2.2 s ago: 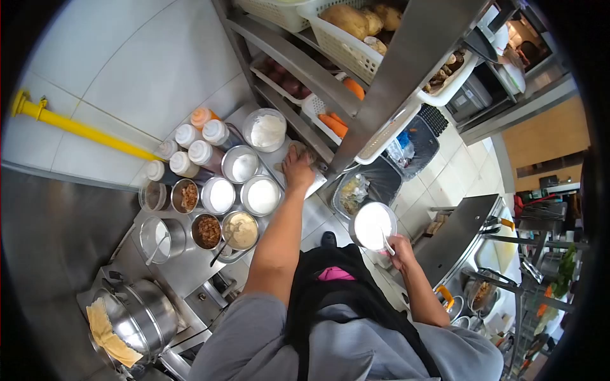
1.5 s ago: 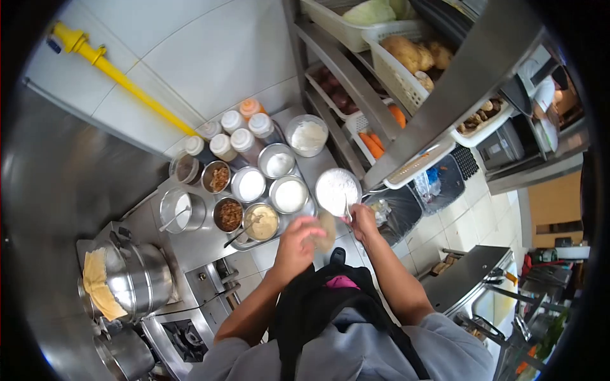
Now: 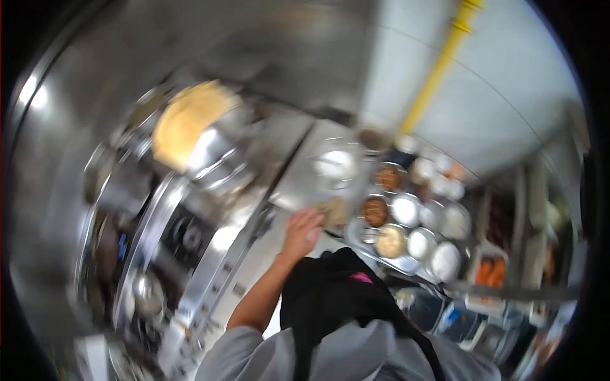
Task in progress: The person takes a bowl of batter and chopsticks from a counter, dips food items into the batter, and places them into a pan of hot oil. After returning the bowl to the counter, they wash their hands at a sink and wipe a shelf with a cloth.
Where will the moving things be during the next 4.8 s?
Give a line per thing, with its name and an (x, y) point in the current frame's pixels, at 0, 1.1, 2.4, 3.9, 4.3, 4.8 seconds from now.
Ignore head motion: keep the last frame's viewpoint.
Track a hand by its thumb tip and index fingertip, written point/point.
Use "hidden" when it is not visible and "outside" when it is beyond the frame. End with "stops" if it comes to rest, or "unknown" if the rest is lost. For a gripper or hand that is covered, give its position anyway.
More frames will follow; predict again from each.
left hand: (317, 229)/(321, 215) (247, 345)/(250, 343) outside outside/(296, 380) outside unknown
right hand: (394, 321)/(396, 316) (343, 277)/(343, 275) (202, 308)/(207, 303) (214, 365)/(216, 361) outside unknown

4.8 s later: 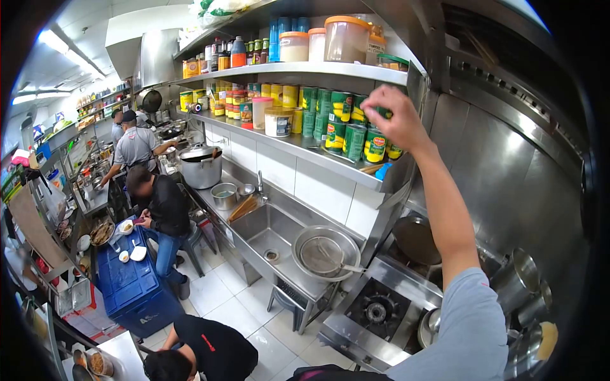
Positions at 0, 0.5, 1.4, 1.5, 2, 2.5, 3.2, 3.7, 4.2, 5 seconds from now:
white chopstick wrapper: hidden hidden hidden (294, 96) (273, 260) (259, 302) outside hidden hidden hidden

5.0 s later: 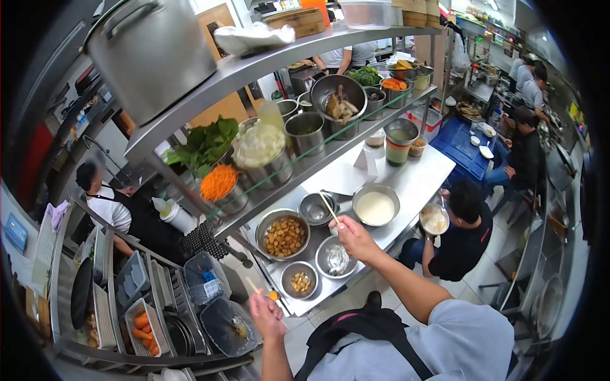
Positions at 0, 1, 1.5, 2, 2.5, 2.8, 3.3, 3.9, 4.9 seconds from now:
wooden chopstick: (257, 291) (301, 262) (367, 220) (365, 215) stops
wooden chopstick: (331, 210) (338, 138) (344, 142) (344, 142) (362, 158) (374, 168) (394, 188) (349, 217) (218, 335)
left hand: (258, 294)/(262, 290) (310, 263)/(302, 256) (363, 224)/(358, 219) (337, 267)/(329, 266) (341, 262)/(338, 256) (338, 264)/(341, 257) (340, 247)/(342, 240) (339, 217)/(342, 216) (221, 337)/(221, 340)
right hand: (337, 224)/(329, 225) (351, 155)/(344, 146) (405, 195)/(404, 190) (400, 245)/(398, 245) (373, 225)/(381, 220) (373, 205)/(371, 203) (397, 199)/(392, 193) (361, 226)/(359, 226) (359, 242)/(359, 243)

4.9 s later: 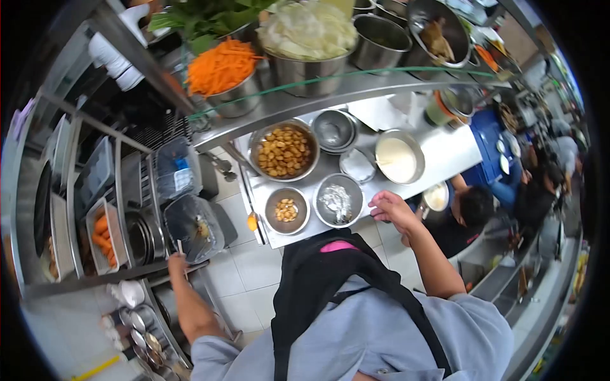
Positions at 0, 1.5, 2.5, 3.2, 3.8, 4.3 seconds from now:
metal bowl of batter: (399, 157) (399, 157) (399, 157) (403, 170) (414, 283) outside
flour-coated shrimp: hidden (356, 201) (412, 151) (399, 176) hidden hidden
flour-coated shrimp: hidden (355, 202) (409, 146) (410, 154) hidden hidden
left hand: (183, 251)/(182, 254) (348, 203)/(356, 199) (414, 149)/(411, 146) (403, 164)/(404, 160) (403, 287)/(406, 285) (405, 380)/(406, 377)
right hand: (376, 200)/(374, 200) (361, 194)/(362, 196) (419, 193)/(425, 183) (415, 190)/(417, 176) (404, 306)/(414, 295) outside

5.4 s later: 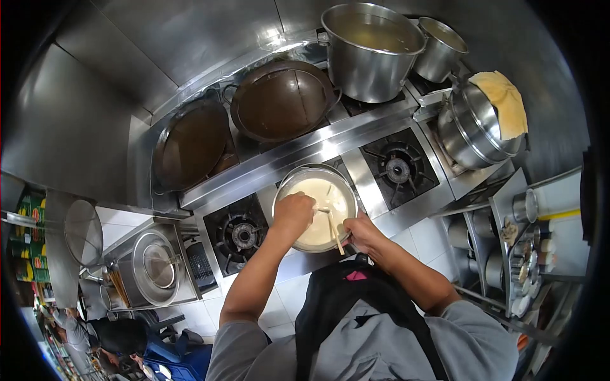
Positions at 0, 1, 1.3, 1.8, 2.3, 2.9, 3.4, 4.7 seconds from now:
metal bowl of batter: (315, 209) (312, 179) (310, 166) (312, 142) (336, 141) (373, 174) (373, 181) (361, 183)
flour-coated shrimp: (321, 210) (307, 181) (284, 153) (283, 122) (285, 86) (293, 106) (295, 115) (294, 115)
left hand: (309, 209)/(309, 205) (298, 175)/(300, 173) (279, 140)/(281, 135) (276, 95)/(275, 94) (277, 66)/(278, 64) (296, 110)/(295, 108) (300, 126)/(301, 125) (367, 173)/(362, 170)
right hand: (344, 224)/(341, 205) (335, 196)/(337, 175) (333, 184)/(333, 165) (331, 160)/(335, 143) (353, 162)/(357, 147) (390, 196)/(389, 184) (392, 203)/(389, 190) (379, 205)/(383, 184)

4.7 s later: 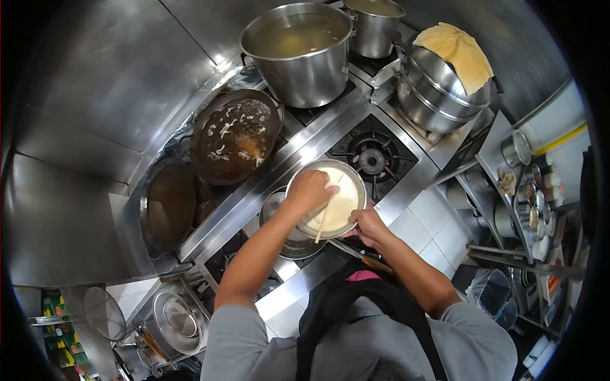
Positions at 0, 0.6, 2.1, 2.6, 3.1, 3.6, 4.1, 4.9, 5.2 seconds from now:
metal bowl of batter: (326, 198) (314, 208) (301, 211) (296, 208) (282, 183) (292, 172) (328, 183) (331, 189) (331, 189)
flour-coated shrimp: hidden (309, 191) (278, 209) (282, 206) (242, 161) (232, 106) (251, 122) (258, 136) (261, 138)
left hand: (330, 186)/(325, 183) (311, 194)/(306, 189) (265, 210)/(273, 201) (277, 204)/(282, 200) (229, 147)/(227, 143) (222, 94)/(220, 92) (253, 125)/(252, 122) (265, 148)/(272, 142) (265, 146)/(272, 143)
right hand: (350, 215)/(351, 190) (340, 221)/(340, 197) (330, 224)/(325, 197) (322, 221)/(318, 198) (306, 197)/(306, 175) (314, 186)/(317, 167) (348, 200)/(348, 182) (353, 207)/(352, 188) (352, 209)/(351, 190)

